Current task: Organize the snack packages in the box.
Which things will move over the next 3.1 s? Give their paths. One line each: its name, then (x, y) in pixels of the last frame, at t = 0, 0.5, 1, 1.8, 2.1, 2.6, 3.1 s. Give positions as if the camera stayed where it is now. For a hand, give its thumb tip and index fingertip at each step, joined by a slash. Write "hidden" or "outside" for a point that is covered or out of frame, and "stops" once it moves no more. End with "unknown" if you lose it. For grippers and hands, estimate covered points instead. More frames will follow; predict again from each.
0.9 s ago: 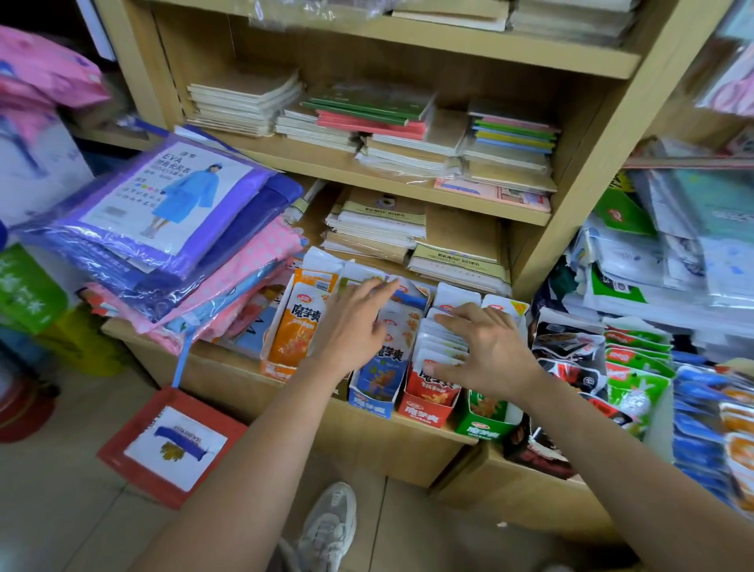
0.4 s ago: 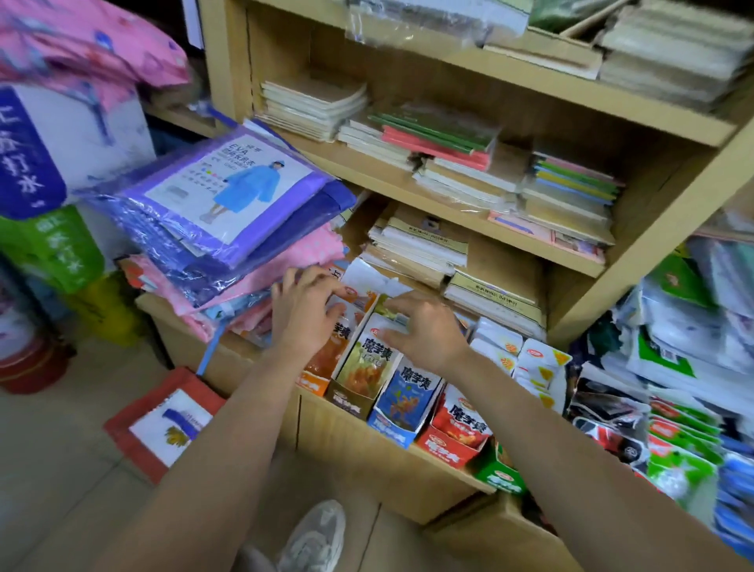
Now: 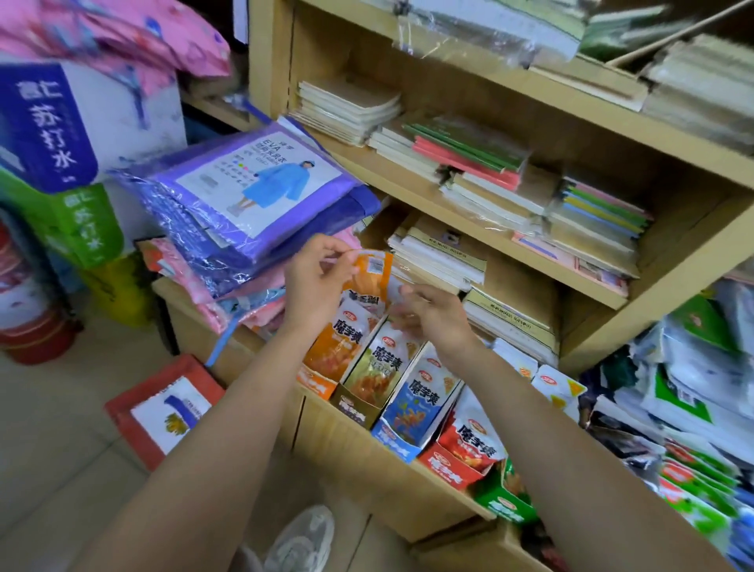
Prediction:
orange snack packet: (369, 280) (365, 311) (343, 337) (354, 326) stops
left hand: (351, 254)/(349, 252) (313, 332)/(334, 325) (342, 340)/(330, 313) (363, 333)/(353, 289) (403, 356)/(409, 329) (487, 459)/(512, 414) (507, 458)/(528, 415)
right hand: (403, 288)/(399, 290) (389, 287)/(398, 272) (362, 321)/(375, 305) (446, 346)/(436, 307) (490, 372)/(484, 344) (572, 551)/(586, 496) (612, 570)/(601, 516)

